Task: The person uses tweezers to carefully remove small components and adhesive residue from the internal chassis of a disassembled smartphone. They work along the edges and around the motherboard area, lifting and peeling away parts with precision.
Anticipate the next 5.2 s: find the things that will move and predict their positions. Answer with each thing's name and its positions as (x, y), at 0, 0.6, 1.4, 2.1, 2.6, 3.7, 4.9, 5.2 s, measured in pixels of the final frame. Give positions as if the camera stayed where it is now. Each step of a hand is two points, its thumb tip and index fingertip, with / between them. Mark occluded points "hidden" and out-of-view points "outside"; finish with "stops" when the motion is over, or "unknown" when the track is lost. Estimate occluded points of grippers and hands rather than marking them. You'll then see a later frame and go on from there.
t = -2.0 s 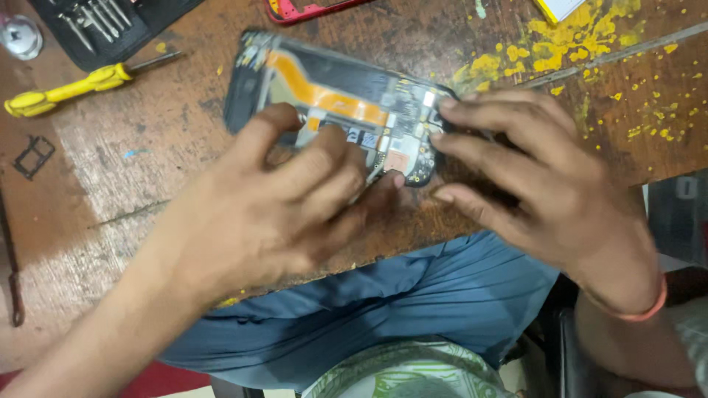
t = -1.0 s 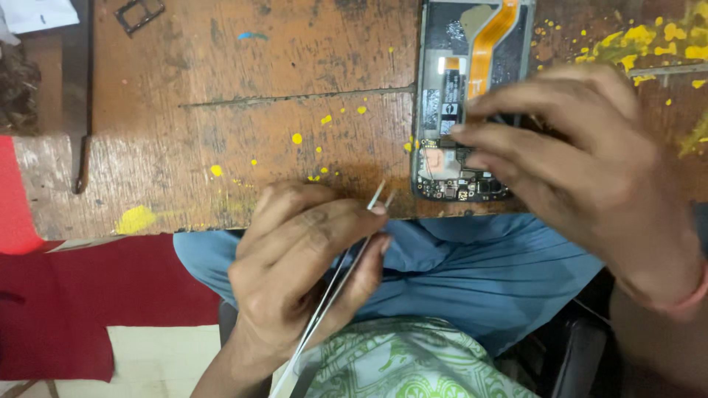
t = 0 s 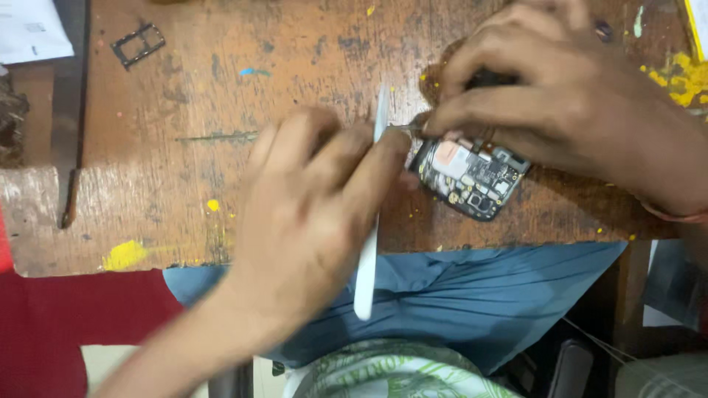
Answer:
disassembled smartphone: (511, 111) (541, 139) (527, 123) (530, 129) (533, 131) (543, 136) (556, 143) (556, 145)
metal tweezers: (373, 205) (317, 170) (322, 148) (310, 144) (318, 147) (309, 184) (347, 198) (348, 200)
left hand: (412, 182)/(398, 132) (371, 151)/(379, 132) (377, 151)/(367, 137) (377, 148)/(373, 128) (387, 150)/(376, 136) (384, 170)/(384, 148) (388, 199)/(414, 167) (383, 202)/(414, 166)
right hand: (460, 143)/(442, 131) (514, 154)/(476, 118) (483, 157)/(468, 126) (485, 157)/(470, 129) (476, 157)/(476, 126) (500, 157)/(462, 135) (507, 157)/(465, 147) (509, 161)/(466, 147)

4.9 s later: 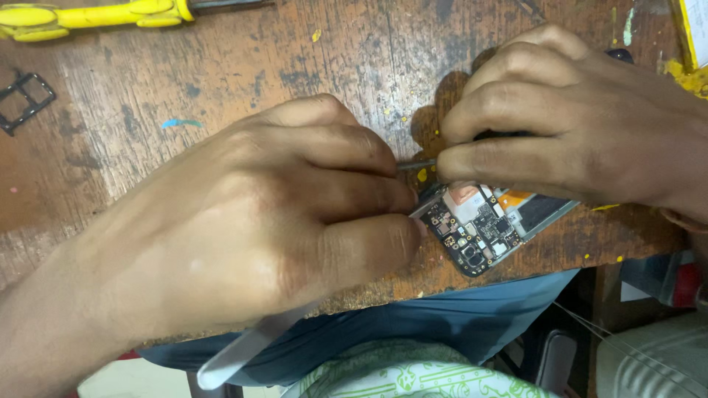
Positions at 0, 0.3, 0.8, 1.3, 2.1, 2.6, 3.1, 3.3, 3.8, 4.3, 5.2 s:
disassembled smartphone: (540, 160) (540, 162) (535, 162) (548, 168) (520, 118) (518, 123) (516, 123) (516, 124) (516, 124) (513, 128) (517, 130)
metal tweezers: (321, 290) (322, 287) (329, 277) (338, 266) (371, 262) (378, 265) (380, 267) (384, 267) (387, 267) (371, 278) (373, 268)
left hand: (371, 283)/(397, 237) (365, 284)/(395, 232) (369, 269)/(400, 230) (386, 261)/(413, 232) (411, 249)/(426, 222) (418, 256)/(428, 234) (408, 250)/(420, 237) (401, 252)/(417, 235) (393, 261)/(414, 234) (419, 268)/(428, 234) (429, 240)/(438, 223)
right hand: (489, 175)/(443, 169) (491, 179)/(444, 169) (495, 182)/(440, 163) (451, 291)/(476, 157) (482, 233)/(464, 175) (479, 236)/(448, 178) (481, 236)/(450, 181) (481, 236)/(450, 182) (483, 236)/(457, 194) (485, 247)/(459, 191) (484, 238)/(462, 188)

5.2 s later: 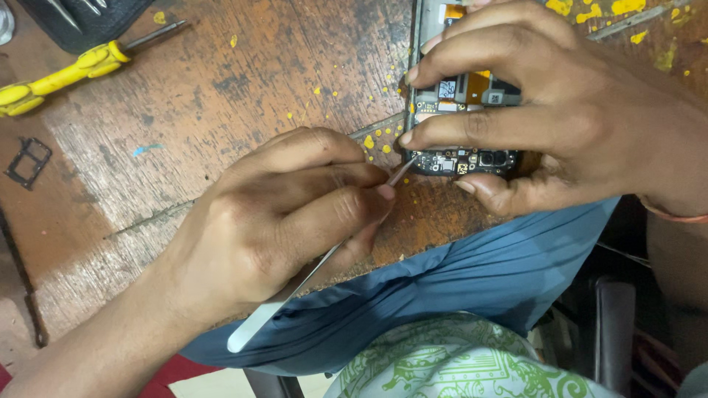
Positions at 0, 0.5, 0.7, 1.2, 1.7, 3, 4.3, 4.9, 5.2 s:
left hand: (384, 212)/(384, 192) (387, 217)/(385, 192) (382, 221)/(384, 189) (385, 220)/(385, 192) (383, 219)/(386, 188) (387, 210)/(380, 200) (372, 215)/(376, 194) (377, 226)/(377, 199) (376, 232)/(377, 201)
right hand: (472, 188)/(427, 142) (471, 193)/(425, 142) (473, 192)/(426, 141) (471, 196)/(423, 148) (471, 196)/(426, 150) (470, 192)/(422, 152) (470, 210)/(441, 164) (471, 211)/(451, 167) (471, 211)/(459, 158)

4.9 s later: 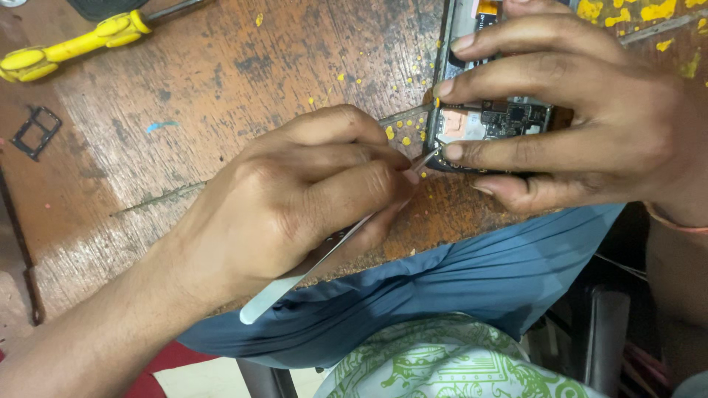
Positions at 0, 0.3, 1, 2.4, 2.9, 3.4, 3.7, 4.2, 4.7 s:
metal tweezers: (341, 238) (343, 237) (344, 239) (366, 241) (373, 242) (436, 166) (433, 168) (432, 170) (429, 173)
left hand: (401, 213)/(405, 185) (399, 219)/(405, 187) (407, 216)/(410, 181) (410, 221)/(404, 204) (401, 225)/(408, 207) (392, 262)/(393, 220) (400, 269)/(404, 209) (393, 268)/(395, 215) (390, 272)/(392, 220)
right hand: (488, 208)/(471, 163) (488, 208)/(480, 154) (481, 201)/(470, 143) (488, 209)/(473, 154) (492, 212)/(472, 147) (486, 202)/(463, 130) (484, 203)/(460, 134) (488, 194)/(462, 140) (481, 198)/(454, 131)

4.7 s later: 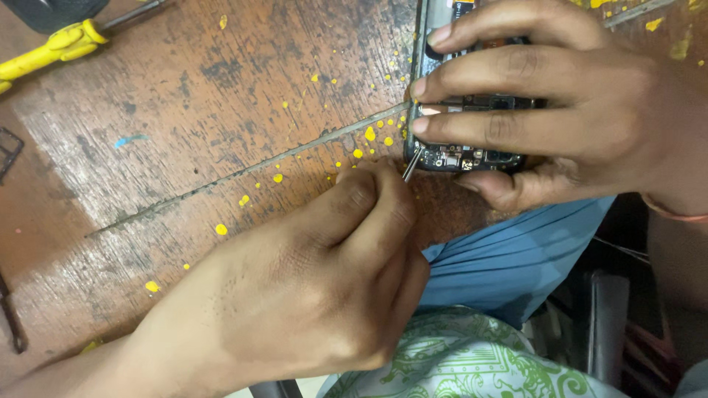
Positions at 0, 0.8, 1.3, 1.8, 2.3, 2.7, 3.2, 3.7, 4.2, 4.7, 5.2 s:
metal tweezers: (408, 171) (416, 167) (412, 184) (339, 284) (334, 264) (331, 266) (331, 266) (336, 262) stops
left hand: (374, 277)/(372, 223) (379, 298)/(383, 207) (375, 280)/(374, 209) (391, 217)/(399, 214) (386, 215)/(390, 208) (389, 217)/(392, 205) (388, 216)/(391, 209) (390, 218)/(395, 202) (393, 225)/(399, 204) stops
right hand: (465, 193)/(433, 125) (477, 194)/(438, 139) (469, 186)/(436, 145) (478, 198)/(439, 140) (474, 189)/(443, 139) (474, 192)/(442, 137) (477, 192)/(445, 146) (480, 191)/(448, 136) (482, 195)/(451, 136) stops

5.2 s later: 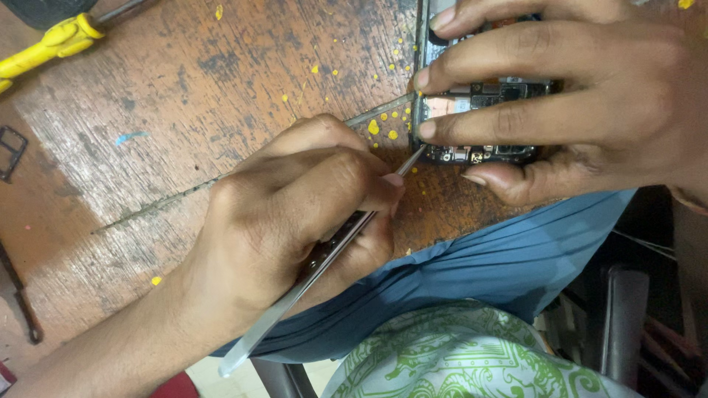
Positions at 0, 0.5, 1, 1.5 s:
metal tweezers: (323, 259) (323, 261) (335, 133) (286, 99)
left hand: (386, 216)/(389, 199) (375, 217)/(378, 207) (345, 177)/(352, 105) (390, 195)/(416, 148)
right hand: (480, 186)/(450, 131) (477, 183)/(447, 139) (468, 179)/(452, 164) (510, 175)/(454, 169)

